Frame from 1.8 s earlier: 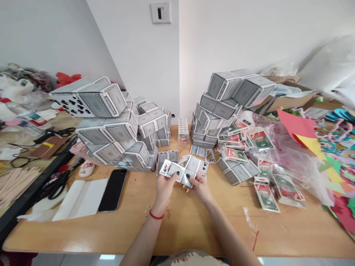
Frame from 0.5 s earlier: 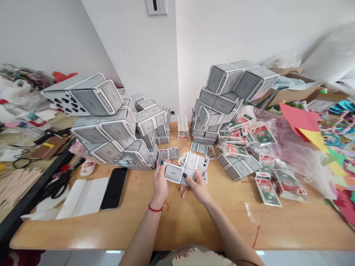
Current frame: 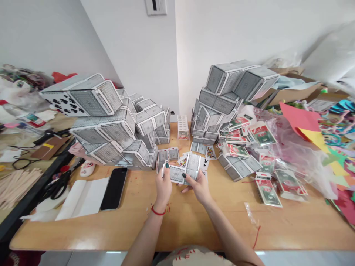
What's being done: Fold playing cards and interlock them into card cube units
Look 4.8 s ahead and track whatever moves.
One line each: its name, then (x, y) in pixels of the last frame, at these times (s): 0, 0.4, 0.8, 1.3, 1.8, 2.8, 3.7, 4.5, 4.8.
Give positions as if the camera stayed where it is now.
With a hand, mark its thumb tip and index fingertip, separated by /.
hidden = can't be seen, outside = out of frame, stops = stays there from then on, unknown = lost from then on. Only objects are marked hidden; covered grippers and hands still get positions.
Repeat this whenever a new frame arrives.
left hand: (170, 167)/(174, 164) (176, 176)/(176, 171) (177, 177)/(177, 172) (176, 183)/(177, 176) (173, 181)/(172, 184) (173, 182)/(174, 177) (173, 180)/(173, 174) (175, 177)/(173, 175) (175, 178)/(173, 176)
right hand: (186, 175)/(187, 168) (198, 171)/(200, 165) (187, 176)/(191, 173) (188, 177)/(184, 180) (190, 174)/(189, 178) (190, 175)/(186, 176) (192, 170)/(192, 168) (190, 175)/(190, 167) (190, 177)/(191, 166)

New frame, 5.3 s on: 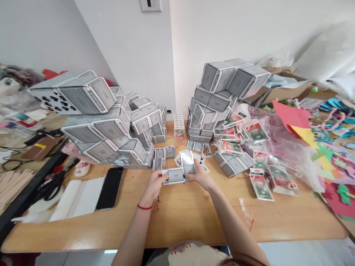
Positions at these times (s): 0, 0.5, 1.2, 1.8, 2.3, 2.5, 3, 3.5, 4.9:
interlocked folded gray playing cards: (181, 171) (178, 171) (176, 173) (176, 175) (176, 176) (176, 175) (176, 176) (177, 175) (179, 169)
right hand: (185, 175)/(187, 161) (186, 178)/(181, 167) (183, 180)/(181, 173) (183, 184)/(182, 172) stops

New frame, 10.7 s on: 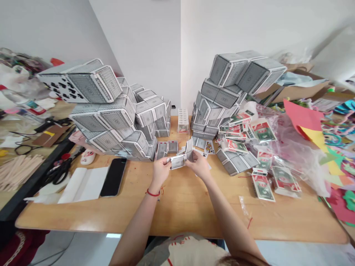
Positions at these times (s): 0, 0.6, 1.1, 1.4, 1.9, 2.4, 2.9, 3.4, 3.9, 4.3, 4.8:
interlocked folded gray playing cards: (183, 157) (187, 149) (191, 154) (191, 153) (188, 151) (187, 151) (185, 153) (186, 156) (187, 155) stops
left hand: (172, 162)/(175, 158) (177, 156)/(179, 152) (181, 160)/(185, 157) (180, 160)/(183, 156) (178, 157)/(179, 153) (178, 157)/(179, 155) (178, 159)/(179, 158) (182, 163)/(182, 160) (181, 160)/(181, 158) (178, 158)/(176, 156) (179, 160)/(178, 156)
right hand: (188, 160)/(189, 155) (191, 155)/(199, 145) (193, 157)/(203, 146) (192, 155)/(202, 144) (190, 157)/(200, 145) (194, 153)/(198, 145) (195, 153)/(195, 145) (196, 153)/(195, 147) (196, 151)/(193, 149) (198, 150)/(196, 147) (198, 150)/(196, 148)

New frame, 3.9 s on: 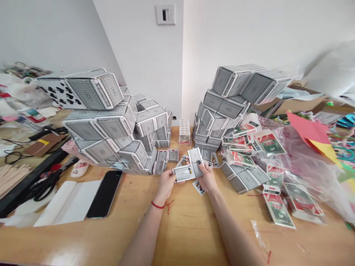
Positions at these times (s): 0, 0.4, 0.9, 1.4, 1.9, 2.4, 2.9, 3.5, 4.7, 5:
interlocked folded gray playing cards: (189, 168) (192, 168) (191, 168) (191, 169) (192, 168) (191, 168) (192, 167) (191, 168) (185, 174) (181, 177)
right hand: (199, 164)/(196, 163) (202, 163)/(199, 160) (201, 163)/(199, 161) (199, 165)/(196, 162) (200, 164)/(198, 161) (200, 164)/(198, 161) (201, 164)/(200, 158) (200, 164)/(198, 160) (188, 175)/(188, 167) (182, 181)/(181, 172)

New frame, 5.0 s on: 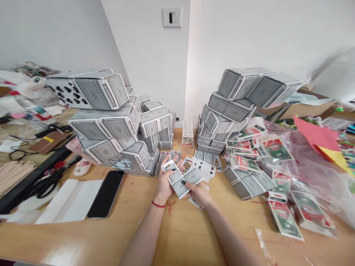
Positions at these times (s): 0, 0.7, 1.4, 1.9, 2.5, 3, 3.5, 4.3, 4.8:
interlocked folded gray playing cards: (183, 180) (182, 181) (184, 180) (185, 181) (186, 182) (187, 178) (187, 181) (188, 194) (189, 195)
left hand: (175, 169)/(172, 159) (169, 164)/(175, 162) (175, 165)/(177, 158) (175, 166)/(175, 159) (176, 167)/(178, 165) (176, 166)/(177, 161) (177, 171)/(177, 165) (183, 178)/(186, 174) (183, 178)/(185, 175)
right hand: (185, 184)/(184, 174) (181, 184)/(178, 179) (184, 181)/(183, 173) (184, 181)/(183, 175) (184, 182)/(183, 176) (186, 178)/(186, 170) unknown

